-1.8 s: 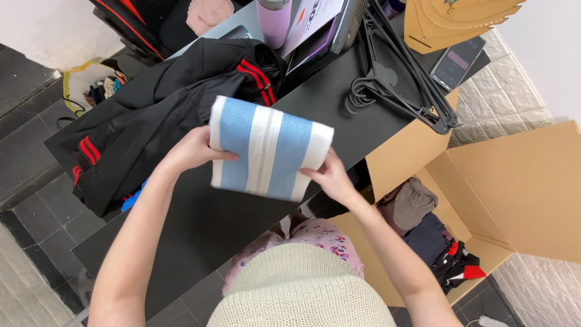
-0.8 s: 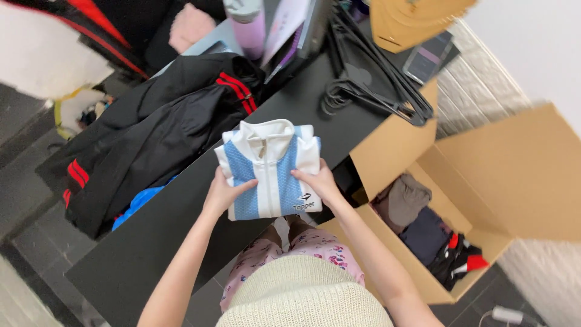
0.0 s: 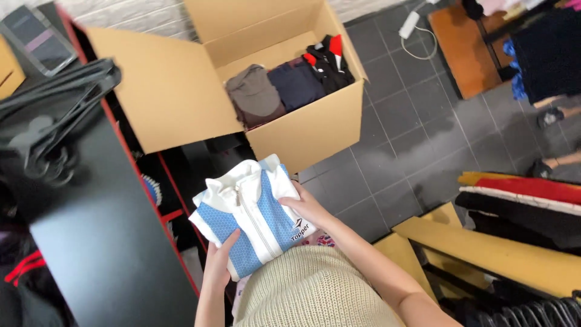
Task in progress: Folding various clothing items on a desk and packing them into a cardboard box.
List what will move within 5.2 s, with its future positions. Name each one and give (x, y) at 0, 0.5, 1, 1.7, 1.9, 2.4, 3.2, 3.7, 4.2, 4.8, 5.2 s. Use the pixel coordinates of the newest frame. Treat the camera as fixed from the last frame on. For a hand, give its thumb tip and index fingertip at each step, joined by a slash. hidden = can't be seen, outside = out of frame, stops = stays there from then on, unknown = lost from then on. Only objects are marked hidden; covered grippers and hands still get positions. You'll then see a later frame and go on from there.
blue and white zip jacket: (252, 218) (342, 105) (346, 36) (330, 46) (332, 26) (325, 43) (325, 40) (326, 43) (318, 64) stops
left hand: (237, 230)/(225, 219) (301, 114)/(292, 136) (320, 57)/(315, 76) (314, 81)/(305, 84) (328, 74)/(316, 46) (324, 87)/(317, 56) (305, 98)/(284, 77) (301, 102)/(281, 90) (305, 154)/(304, 158) (334, 256)/(329, 256) (317, 303)/(309, 303)
right hand: (279, 199)/(282, 181) (348, 119)/(355, 116) (351, 58)/(356, 54) (339, 57)/(343, 54) (333, 57)/(335, 44) (320, 70)/(322, 55) (324, 83)/(317, 61) (326, 80)/(329, 61) (344, 111)/(345, 109) (309, 157)/(304, 157) (253, 230)/(247, 232)

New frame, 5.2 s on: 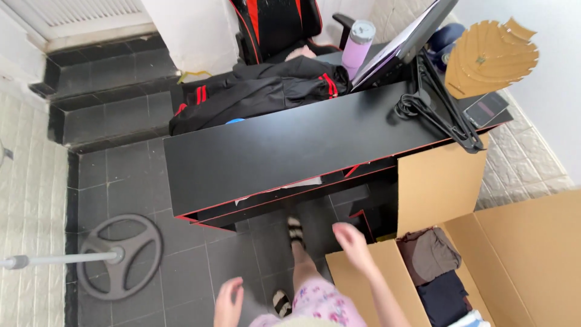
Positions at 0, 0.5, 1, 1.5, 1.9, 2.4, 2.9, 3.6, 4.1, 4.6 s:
black track jacket with red stripes: (254, 98) (254, 98) (251, 116) (243, 84) (216, 89) (132, 107) (74, 222) (95, 301) (7, 245) (185, 134)
left hand: (240, 288)/(241, 280) (213, 177)/(194, 167) (211, 173)/(193, 167) (238, 116)/(215, 101) (225, 73)/(214, 70) (77, 71)/(68, 75) outside outside outside (217, 204)/(215, 193)
right hand: (338, 234)/(334, 229) (322, 96)/(322, 92) (317, 98)/(331, 93) (295, 54)/(285, 40) (225, 55)/(221, 19) (141, 74)/(129, 51) (68, 196)/(8, 172) (115, 213)/(109, 200) unknown

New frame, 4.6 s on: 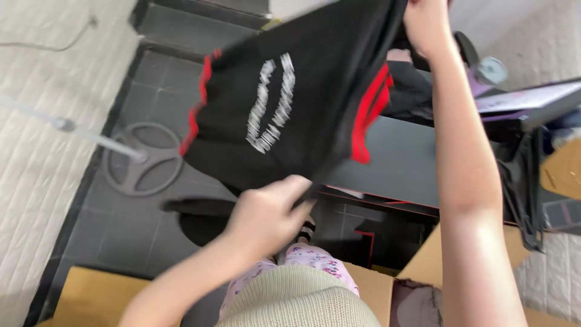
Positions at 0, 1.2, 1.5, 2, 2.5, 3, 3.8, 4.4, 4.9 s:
black track jacket with red stripes: (286, 104) (326, 145) (325, 142) (327, 144) (317, 151) (317, 162) (341, 143) (333, 136) (342, 121)
left hand: (310, 204)/(311, 192) (402, 214)/(403, 198) (294, 192)/(292, 191) (233, 166)/(211, 173) (204, 169)/(200, 172) (205, 174)/(205, 174) (223, 115)/(225, 117) (239, 127)/(227, 127) (319, 119)/(321, 141)
right hand: (416, 32)/(394, 29) (429, 119)/(428, 118) (423, 192)/(423, 192) (367, 207)/(390, 207) (374, 239)/(376, 239) (370, 283)/(373, 277) (475, 163)/(479, 156) (408, 191)/(418, 189) (367, 173)/(363, 154)

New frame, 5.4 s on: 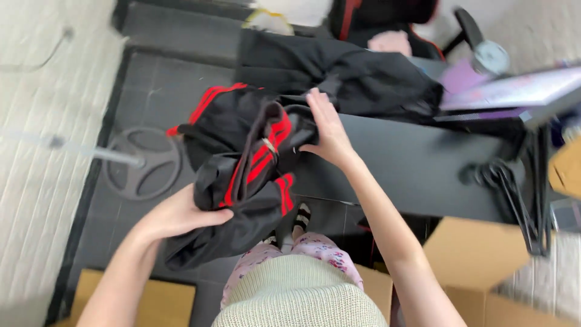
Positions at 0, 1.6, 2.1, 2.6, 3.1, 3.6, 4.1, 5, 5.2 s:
black track jacket with red stripes: (245, 168) (512, 118) outside (422, 108) (332, 143) (328, 139) (322, 150) (324, 159) (322, 158)
right hand: (301, 148)/(307, 98) outside outside (432, 253)/(448, 226) (279, 195)/(288, 175) (417, 175)/(443, 182) (424, 219)/(432, 226) (422, 237)/(420, 235) (426, 239)/(423, 236)

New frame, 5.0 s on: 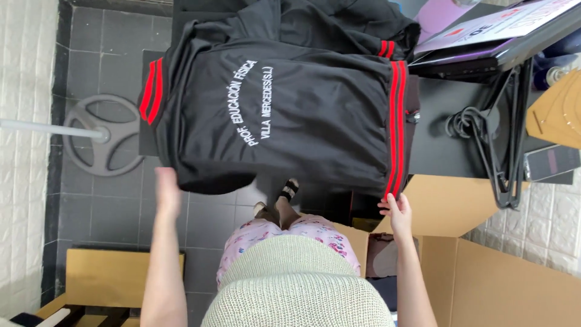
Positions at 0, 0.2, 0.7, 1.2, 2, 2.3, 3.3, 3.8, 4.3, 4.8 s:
black track jacket with red stripes: (281, 118) (281, 118) (277, 134) (274, 113) (280, 97) (280, 103) (282, 92) (285, 95) (282, 99) (277, 106)
left hand: (161, 166)/(170, 165) (226, 192)/(211, 184) (195, 211)/(176, 211) (152, 114)/(159, 118) (174, 158)/(159, 163) (229, 182)/(215, 174) (243, 100)/(248, 85) (212, 117)/(204, 126) (209, 147)/(209, 109) (178, 164)/(198, 138)
right hand: (389, 193)/(389, 192) (392, 195)/(391, 193) (397, 206)/(417, 195) (424, 148)/(423, 146) (338, 143)/(339, 122) (339, 144)/(340, 123) (409, 133)/(419, 103) (412, 113)/(424, 99) (384, 157)/(380, 123) (379, 175)/(375, 150)

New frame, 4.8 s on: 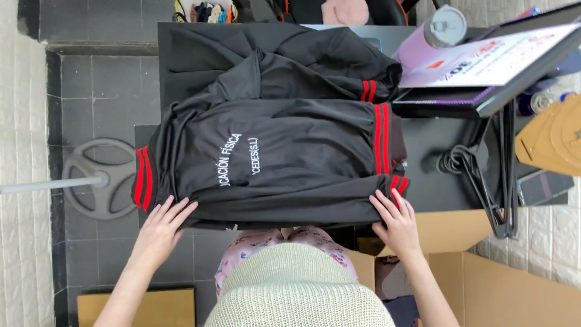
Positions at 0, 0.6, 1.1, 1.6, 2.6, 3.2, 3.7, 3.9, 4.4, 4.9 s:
black track jacket with red stripes: (271, 163) (279, 155) (276, 151) (278, 142) (273, 176) (268, 172) (280, 173) (283, 182) (285, 179) (277, 173)
left hand: (180, 231)/(196, 205) (223, 83)/(206, 82) (225, 81)/(218, 75) (192, 119)/(159, 113) (173, 149)/(209, 170) (231, 206)/(243, 201) (209, 202)/(209, 186) (196, 181)/(207, 173) (210, 157)/(210, 145) (287, 215)/(304, 181)
right hand: (377, 220)/(370, 198) (347, 111)/(351, 100) (347, 121)/(351, 115) (375, 131)/(381, 119) (348, 205)/(351, 174) (254, 109)/(249, 118) (411, 168)/(388, 140) (419, 206)/(404, 167) (403, 168)/(412, 157) (373, 178)/(408, 177)

